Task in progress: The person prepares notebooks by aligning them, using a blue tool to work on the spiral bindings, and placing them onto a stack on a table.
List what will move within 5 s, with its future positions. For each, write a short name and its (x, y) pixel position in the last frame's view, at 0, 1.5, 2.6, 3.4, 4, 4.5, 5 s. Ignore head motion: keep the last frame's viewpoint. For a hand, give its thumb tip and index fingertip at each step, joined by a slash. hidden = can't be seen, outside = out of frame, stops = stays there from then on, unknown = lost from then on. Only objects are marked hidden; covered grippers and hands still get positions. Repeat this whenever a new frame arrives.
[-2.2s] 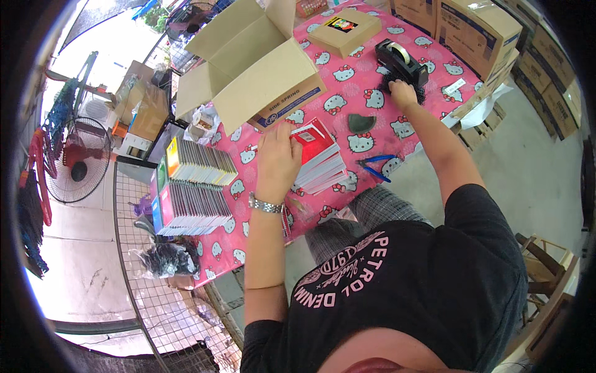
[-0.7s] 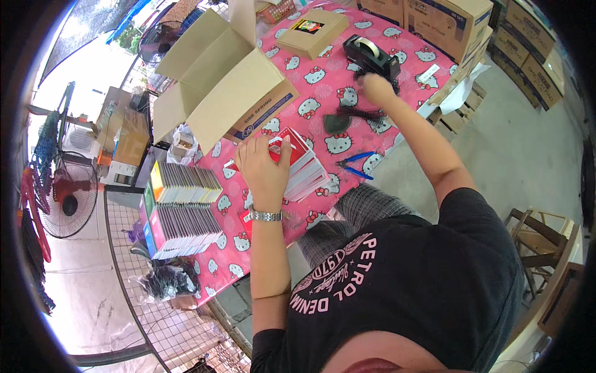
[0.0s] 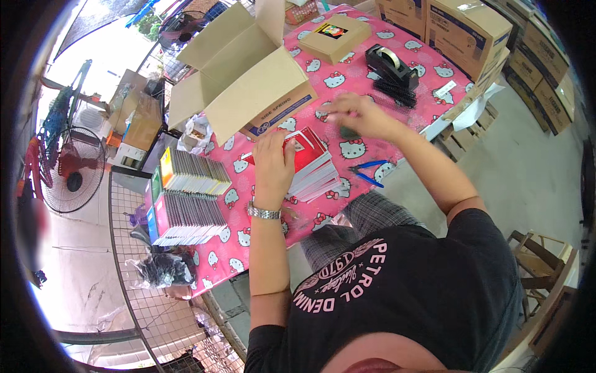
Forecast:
blue-handled cutting pliers: (367, 172) (367, 172) (367, 172) (367, 172) (399, 172) (429, 177) (429, 177)
dark green rubber pad: (349, 132) (373, 102) (290, 126) (338, 115) (350, 134) stops
red notebook: (298, 149) (301, 146) (294, 151) (292, 148) (289, 142) (287, 132) (287, 154)
black spiral coil: (333, 112) (345, 116) (311, 131) (284, 129) (282, 122) (274, 112) (270, 143)
left hand: (292, 143)/(287, 134) (301, 143)/(281, 139) (296, 145)/(275, 139) (275, 143)/(264, 141) (263, 142)/(264, 144) (258, 147)/(256, 146) (252, 170)/(255, 189)
right hand: (335, 120)/(322, 111) (323, 119)/(323, 104) (297, 127)/(287, 124) (333, 125)/(338, 119) (362, 171)/(361, 153) (380, 156)/(382, 135) (371, 152)/(374, 128)

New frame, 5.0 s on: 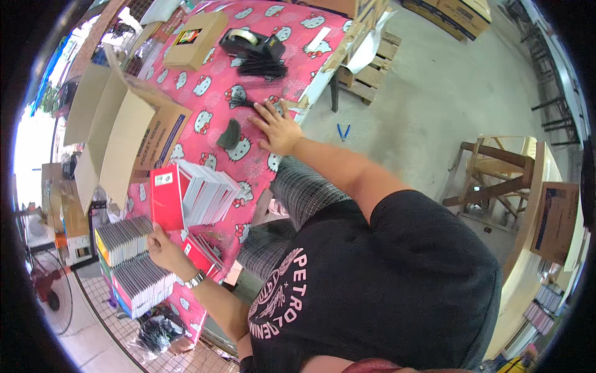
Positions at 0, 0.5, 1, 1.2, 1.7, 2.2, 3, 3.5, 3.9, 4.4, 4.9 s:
left hand: (153, 224)/(166, 238) (162, 229)/(173, 248) (183, 255)/(193, 263) (206, 260)/(213, 267) (236, 252)/(240, 259) (256, 240)/(255, 243) (272, 221)/(269, 221) (270, 224)/(268, 223) (272, 224)/(270, 222) (271, 226)/(269, 226) (286, 184)/(290, 186)

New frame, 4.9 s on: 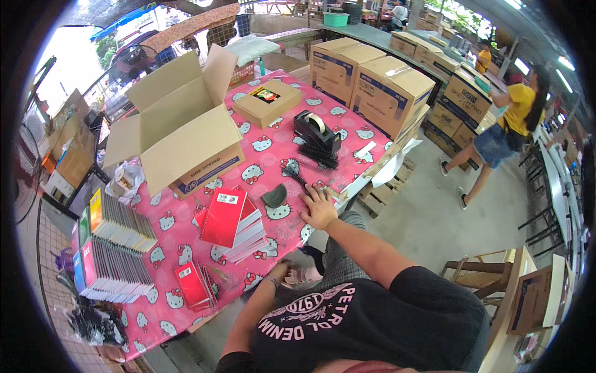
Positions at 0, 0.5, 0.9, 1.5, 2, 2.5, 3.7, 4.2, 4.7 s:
blue-handled cutting pliers: hidden hidden hidden (277, 290) (220, 254) (184, 243) (281, 224) (278, 229) (278, 229)
red notebook: (223, 217) (223, 217) (223, 217) (223, 217) (230, 214) (207, 210) (180, 285) stops
black spiral coil: (208, 211) (208, 211) (208, 211) (208, 211) (215, 204) (199, 194) (194, 278) stops
left hand: (293, 260)/(296, 263) (299, 251)/(299, 256) (301, 255)/(301, 260) (283, 262)/(295, 262) (208, 226)/(211, 235) (199, 223)/(188, 219) (146, 260)/(145, 257) (183, 232)/(181, 231) (241, 190)/(242, 200)
right hand: (301, 211)/(303, 193) (306, 214)/(307, 196) (305, 215)/(307, 197) (306, 276)/(276, 263) (264, 231)/(248, 199) (231, 225)/(208, 199) (301, 200)/(297, 205) (307, 178)/(309, 170) (280, 208)/(273, 185)

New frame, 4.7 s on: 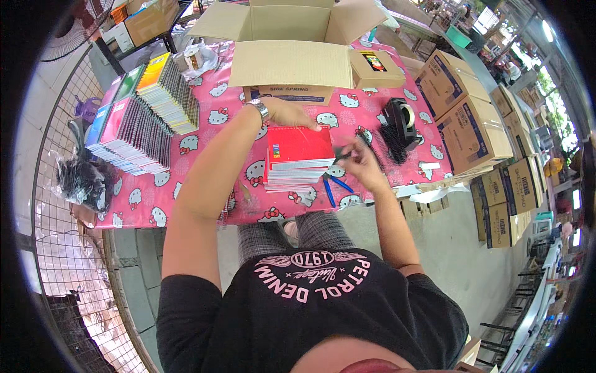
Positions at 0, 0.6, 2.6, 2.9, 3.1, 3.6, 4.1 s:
dark green rubber pad: (340, 153) (337, 157) (345, 161) (345, 161) (345, 161) (345, 161) (353, 117)
black spiral coil: hidden hidden (342, 133) (342, 134) (344, 133) (350, 148) (329, 140)
left hand: (321, 131)/(311, 139) (314, 134)/(308, 141) (316, 136)/(313, 128) (316, 136)/(312, 128) (320, 137)/(318, 126) (329, 146)/(327, 136) (316, 146)/(303, 129)
right hand: (338, 167)/(343, 142) (323, 171)/(326, 141) (340, 134)/(334, 120) (337, 134)/(330, 122) (337, 142)/(330, 124) (349, 127)/(354, 120) (352, 117)/(336, 109)

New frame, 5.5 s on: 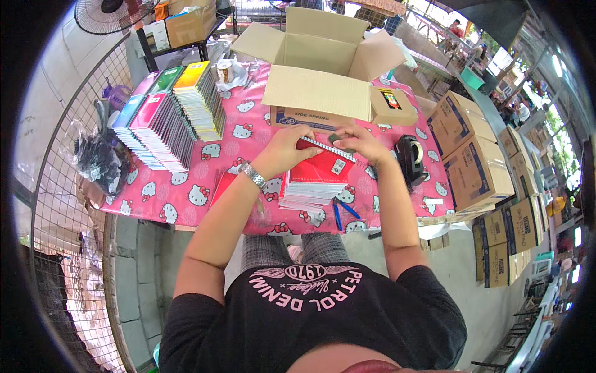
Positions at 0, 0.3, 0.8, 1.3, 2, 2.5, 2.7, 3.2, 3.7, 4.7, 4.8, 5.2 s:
blue-handled cutting pliers: (341, 209) (336, 213) (334, 173) (322, 177) (346, 209) stops
dark green rubber pad: (337, 140) (356, 174) (356, 174) (356, 174) (356, 174) (356, 174) (356, 174) (356, 174) (356, 174) (361, 156) (380, 151) (368, 146)
red notebook: (321, 164) (319, 160) (326, 156) (318, 158) (224, 190) stops
black spiral coil: (328, 148) (327, 137) (335, 137) (327, 132) (273, 168) (242, 190) stops
black spiral coil: hidden hidden hidden hidden hidden (393, 170) (374, 158) (361, 160) (360, 163) (359, 165) (353, 163) (336, 156)
left hand: (319, 152)/(313, 140) (308, 143)/(306, 136) (312, 147)/(310, 139) (290, 149)/(290, 141) (268, 174)/(267, 163) (321, 185)/(327, 179) (319, 183)/(324, 178) (333, 159)/(329, 151) (338, 161)/(335, 149) (344, 170)/(333, 152) (344, 170)/(332, 151) (325, 156)/(318, 140)
right hand: (341, 147)/(338, 140) (340, 197)/(352, 182) (331, 186)/(345, 159) (329, 183)/(327, 164) (381, 183)/(386, 181) (392, 168)/(392, 161) (374, 163)/(372, 150) (356, 162)/(354, 149) (354, 169)/(349, 154) (378, 162)/(360, 149) (384, 160)/(360, 148) (374, 155)/(349, 142)

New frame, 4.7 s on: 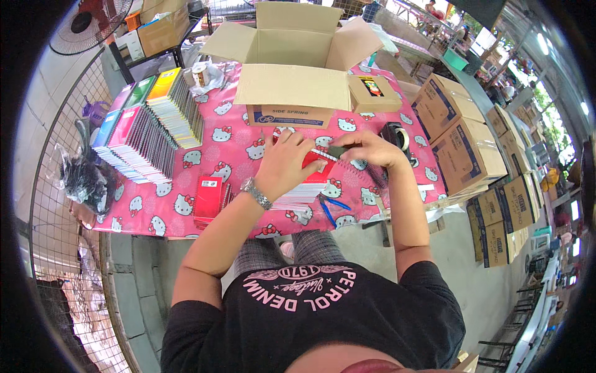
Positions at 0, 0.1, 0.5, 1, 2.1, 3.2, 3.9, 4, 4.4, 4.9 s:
blue-handled cutting pliers: (329, 206) (329, 206) (329, 206) (329, 206) (295, 169) (325, 210) stops
dark green rubber pad: (337, 151) (356, 144) (342, 140) (319, 141) hidden (334, 173) stops
red notebook: (305, 162) (305, 163) (304, 166) (303, 163) (298, 153) (211, 199) stops
black spiral coil: (336, 160) (330, 159) (312, 153) (311, 149) (303, 133) (225, 199) stops
black spiral coil: hidden hidden hidden hidden hidden (375, 163) (340, 153) (339, 152) (336, 158) (342, 161)
left hand: (322, 166)/(309, 149) (321, 166)/(307, 148) (300, 155)/(291, 139) (298, 151)/(290, 140) (280, 150)/(281, 139) (290, 180)/(293, 167) (310, 156)/(307, 147) (311, 157)/(307, 148) (319, 161)/(319, 148) (322, 163)/(318, 151)
right hand: (356, 155)/(336, 143) (361, 154)/(335, 142) (349, 149)/(322, 138) (329, 146)/(317, 136) (294, 178)/(300, 154) (371, 170)/(374, 165) (336, 156)/(333, 143) (332, 157)/(330, 145) (331, 161)/(330, 140) (329, 168)/(345, 158)

